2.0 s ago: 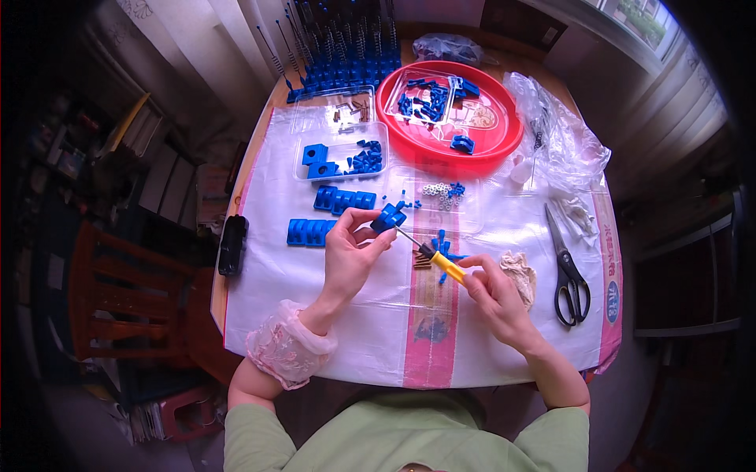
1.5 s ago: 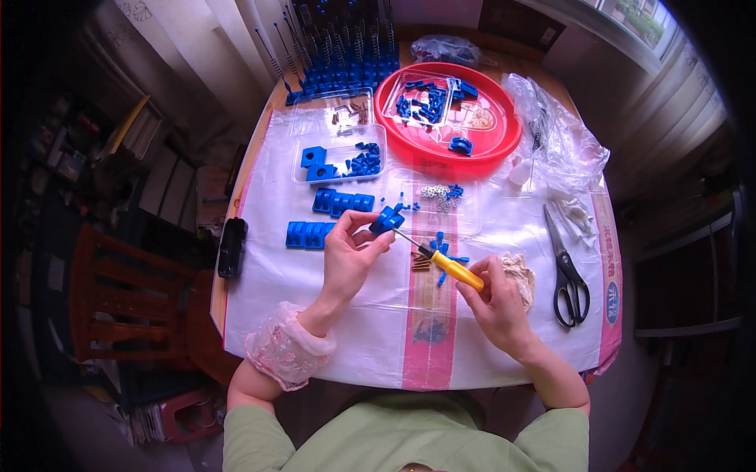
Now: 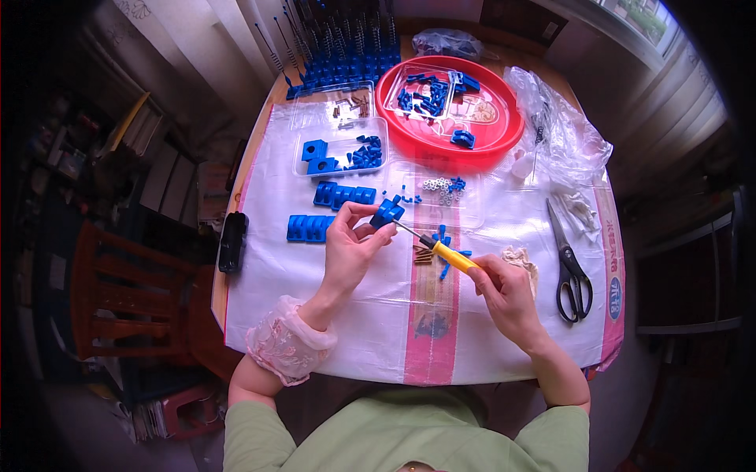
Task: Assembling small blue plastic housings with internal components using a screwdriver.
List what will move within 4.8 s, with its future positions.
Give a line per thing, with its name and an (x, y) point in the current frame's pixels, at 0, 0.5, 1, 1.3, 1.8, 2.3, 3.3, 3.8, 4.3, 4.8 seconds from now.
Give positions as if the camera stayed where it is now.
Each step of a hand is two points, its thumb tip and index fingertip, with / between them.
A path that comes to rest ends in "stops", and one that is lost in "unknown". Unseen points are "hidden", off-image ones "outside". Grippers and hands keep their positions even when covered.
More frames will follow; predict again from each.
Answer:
yellow-handled screwdriver: (445, 251) (453, 251) (450, 246) (454, 246) (454, 246) (454, 252) (467, 248) (468, 247) (468, 252) (466, 257)
blue plastic housing: (387, 214) (393, 216) (390, 214) (392, 216) (392, 217) (393, 219) (402, 232) stops
left hand: (391, 223)/(378, 209) (385, 217)/(382, 210) (382, 215)/(378, 210) (383, 215)/(380, 211) (385, 215)/(380, 212) (388, 219)/(381, 214) (399, 232)/(400, 216) (396, 232)/(398, 220) (396, 235)/(398, 224) (399, 237)/(403, 227)
right hand: (471, 269)/(470, 266) (482, 257)/(475, 252) (477, 263)/(467, 249) (486, 256)/(471, 250) (479, 260)/(475, 240) (483, 258)/(472, 249) (493, 248)/(490, 241) (487, 260)/(495, 242) (486, 263)/(493, 252) (482, 271)/(492, 263)

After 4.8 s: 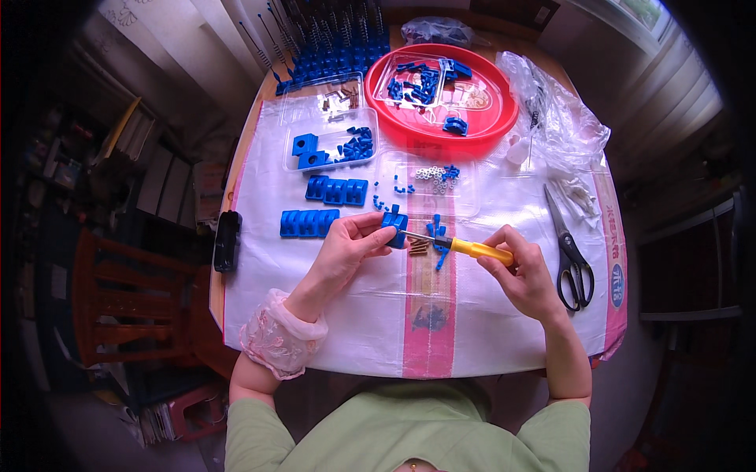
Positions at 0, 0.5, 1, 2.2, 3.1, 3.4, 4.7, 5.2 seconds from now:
yellow-handled screwdriver: (462, 247) (467, 245) (467, 244) (478, 231) (476, 239) (477, 241) (478, 233) (473, 238)
blue plastic housing: (395, 228) (401, 224) (407, 217) (415, 211) (417, 212) (417, 214) (419, 208) (413, 211)
left hand: (392, 228)/(397, 218) (396, 227)/(402, 217) (404, 220)/(409, 209) (411, 215)/(420, 208) (413, 221)/(423, 211) (414, 223)/(423, 213) (417, 217)/(424, 208) (411, 219)/(421, 209)
right hand: (479, 260)/(489, 252) (485, 255)/(495, 252) (474, 253)/(484, 251) (481, 238)/(489, 234) (478, 247)/(489, 245) (479, 248)/(490, 245) (481, 239)/(491, 237) (476, 244)/(485, 243)

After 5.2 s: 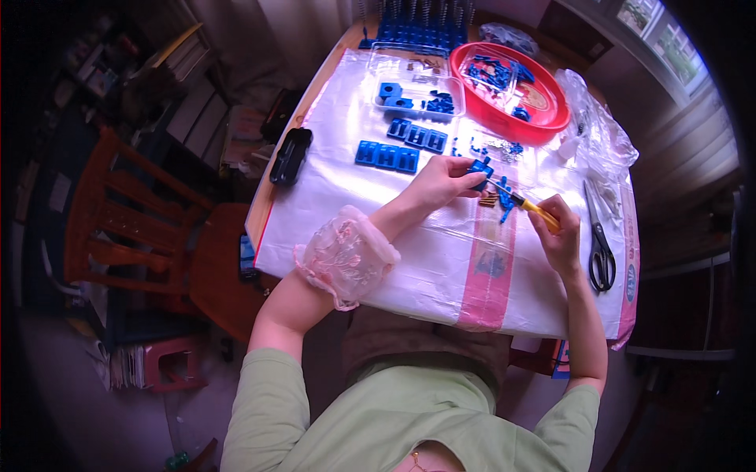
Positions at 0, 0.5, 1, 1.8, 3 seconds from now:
yellow-handled screwdriver: (529, 206) (526, 211) (530, 209) (548, 211) (553, 214)
blue plastic housing: (480, 173) (478, 177) (474, 178) (454, 204) (487, 204)
black glasses case: (291, 157) (291, 157) (291, 157) (291, 157) (442, 178)
left hand: (484, 174)/(489, 172) (481, 179)/(489, 177) (481, 181)/(478, 174) (462, 209)/(448, 188) (417, 224)/(414, 149)
right hand: (531, 212)/(539, 212) (526, 219)/(537, 219) (534, 214)/(543, 216) (547, 219)/(560, 218) (544, 248)/(552, 187)

